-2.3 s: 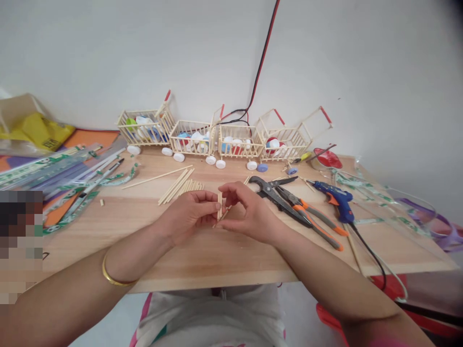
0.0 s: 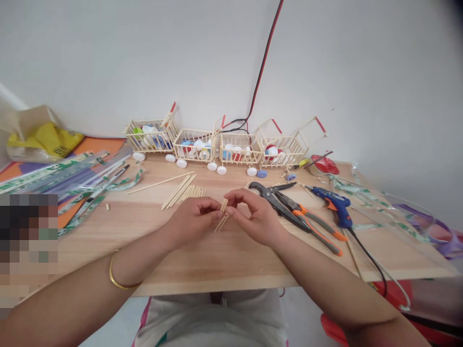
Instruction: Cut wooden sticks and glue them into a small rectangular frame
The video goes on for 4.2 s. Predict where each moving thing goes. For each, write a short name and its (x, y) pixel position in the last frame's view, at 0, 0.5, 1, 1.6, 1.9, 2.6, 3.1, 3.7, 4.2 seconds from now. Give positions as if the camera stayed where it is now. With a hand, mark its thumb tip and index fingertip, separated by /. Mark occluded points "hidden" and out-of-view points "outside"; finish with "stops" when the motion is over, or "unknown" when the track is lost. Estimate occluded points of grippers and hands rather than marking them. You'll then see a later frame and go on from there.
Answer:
short wooden stick: (223, 206) (227, 211) (225, 221) (210, 190) (223, 212) (213, 198) (205, 196) stops
short wooden stick: (225, 206) (229, 212) (228, 221) (231, 211) (226, 213) hidden hidden (229, 213) (232, 210)
left hand: (227, 214)/(225, 219) (228, 224)/(233, 195) (230, 232)/(234, 209) (214, 201)/(210, 180) (226, 225)/(225, 201) (216, 208)/(215, 190) (206, 205)/(206, 192) (208, 207)/(213, 192) (206, 201)/(207, 202)
right hand: (229, 210)/(226, 200) (234, 200)/(230, 202) (227, 216)/(226, 206) (232, 204)/(232, 197) (227, 212)/(224, 216) (227, 213)/(225, 213) (226, 215)/(224, 213) (230, 210)/(227, 208) (238, 203)/(232, 204)

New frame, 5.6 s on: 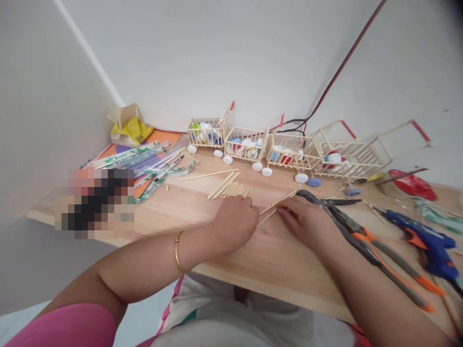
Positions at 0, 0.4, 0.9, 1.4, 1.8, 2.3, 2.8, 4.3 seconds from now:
long wooden stick: (276, 203) (279, 189) (304, 193) (283, 177) (266, 157) (252, 137) (246, 141) (262, 168)
short wooden stick: (245, 193) (245, 193) (245, 193) (245, 193) (245, 193) (245, 193) (243, 193) (259, 197)
short wooden stick: hidden hidden hidden (287, 200) (294, 192) (304, 182) hidden (299, 185)
left hand: (254, 218)/(250, 220) (249, 206)/(249, 211) (273, 222)/(275, 219) (270, 208)/(266, 210) (264, 190)/(260, 195) (252, 177)/(244, 180) (251, 177)/(248, 181) (268, 197)/(261, 200)
right hand: (282, 209)/(276, 209) (286, 207)/(279, 205) (289, 204)/(282, 204) (308, 191)/(299, 188) (279, 199)/(277, 201) (304, 187)/(298, 177) (257, 192)/(250, 188) (267, 212)/(270, 208)

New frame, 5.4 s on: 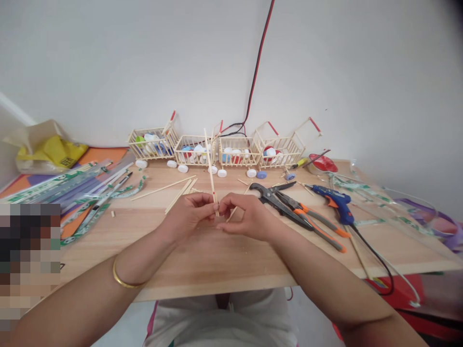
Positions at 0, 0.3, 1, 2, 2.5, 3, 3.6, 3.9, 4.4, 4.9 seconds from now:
long wooden stick: (211, 171) (221, 169) (227, 176) (229, 173) (219, 175) (218, 176) (226, 176) (228, 176) (228, 176) (218, 175)
short wooden stick: (216, 204) (221, 209) (225, 213) (224, 210) (219, 208) (218, 207) (221, 211) (223, 212) (223, 212) (217, 206)
left hand: (221, 206)/(217, 210) (225, 210)/(223, 213) (229, 215)/(228, 216) (228, 210)/(230, 209) (225, 208)/(225, 209) (223, 208)/(224, 210) (227, 210)/(228, 214) (228, 213)/(229, 216) (230, 213)/(231, 212) (223, 207)/(225, 208)
right hand: (220, 225)/(223, 217) (221, 208)/(223, 206) (221, 208)/(225, 209) (222, 203)/(225, 207) (218, 221)/(219, 202) (221, 218)/(221, 211) (223, 208)/(224, 208) (220, 209)/(224, 211) (221, 205)/(225, 209) (222, 216)/(218, 207)

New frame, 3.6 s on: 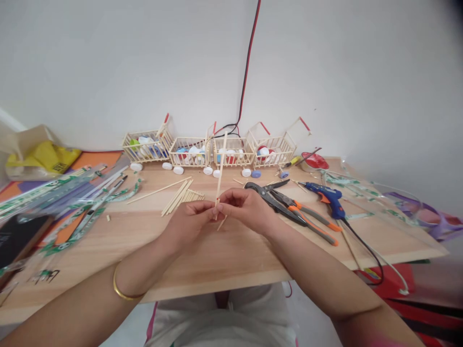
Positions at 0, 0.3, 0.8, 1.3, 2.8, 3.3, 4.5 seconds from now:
right hand: (218, 207)/(219, 207) (215, 208)/(220, 210) (216, 204)/(221, 208) (218, 216)/(214, 206) (218, 206)/(223, 208) (217, 206)/(222, 207) (317, 226)/(313, 209)

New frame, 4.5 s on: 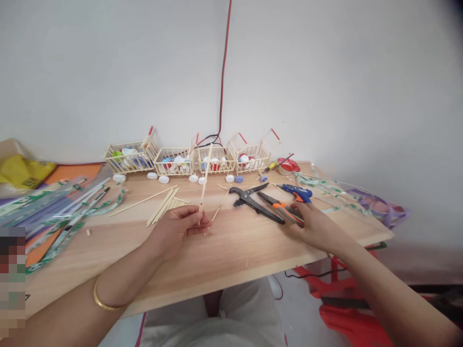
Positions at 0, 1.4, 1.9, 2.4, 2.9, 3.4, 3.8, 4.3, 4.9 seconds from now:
orange and grey pliers: (281, 207) (234, 204) (228, 207) (225, 208) (219, 212) (219, 216) (230, 216) (280, 199) (287, 215)
long wooden stick: (205, 184) (191, 173) (200, 170) (209, 175) (199, 190) (198, 193) (207, 196) (205, 185) (204, 182)
short wooden stick: (200, 214) (190, 206) (193, 208) (196, 210) (193, 213) (190, 215) (194, 218) (194, 211) (197, 211)
left hand: (206, 215)/(203, 215) (196, 206)/(195, 205) (198, 209)/(199, 209) (201, 212)/(202, 213) (199, 213)/(197, 211) (197, 214)/(197, 214) (201, 216)/(203, 218) (200, 212)/(200, 210) (202, 212)/(202, 210)
right hand: (292, 222)/(288, 208) (251, 228)/(232, 198) (251, 225)/(225, 198) (247, 228)/(220, 202) (238, 228)/(215, 215) (239, 232)/(220, 227) (253, 235)/(227, 213) (292, 216)/(285, 189) (264, 207)/(265, 185)

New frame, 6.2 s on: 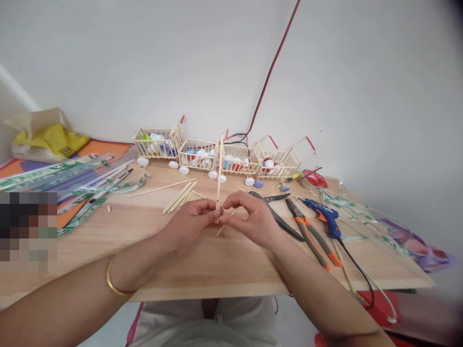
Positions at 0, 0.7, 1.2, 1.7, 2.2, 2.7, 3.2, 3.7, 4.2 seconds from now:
black shears: (270, 209) (270, 209) (270, 209) (270, 209) (270, 209) (270, 209) (270, 209) (269, 207) (294, 205)
long wooden stick: (220, 177) (238, 183) (239, 182) (237, 182) (235, 179) (222, 179) (220, 178) (226, 174) (225, 171)
short wooden stick: (218, 212) (225, 219) (225, 216) (225, 214) (222, 212) (217, 209) (217, 209) (217, 207) (214, 206)
left hand: (227, 214)/(225, 215) (226, 223)/(227, 227) (223, 222)/(223, 225) (227, 215)/(231, 210) (229, 215)/(231, 215) (226, 211)/(226, 211) (224, 211)/(225, 212) (224, 210)/(220, 213) (221, 207)/(219, 210)
right hand: (221, 219)/(224, 212) (230, 204)/(234, 209) (229, 203)/(232, 209) (226, 208)/(229, 212) (221, 207)/(225, 211) (216, 228)/(219, 209) (219, 220)/(217, 216) (281, 231)/(275, 192) (294, 218)/(284, 200)

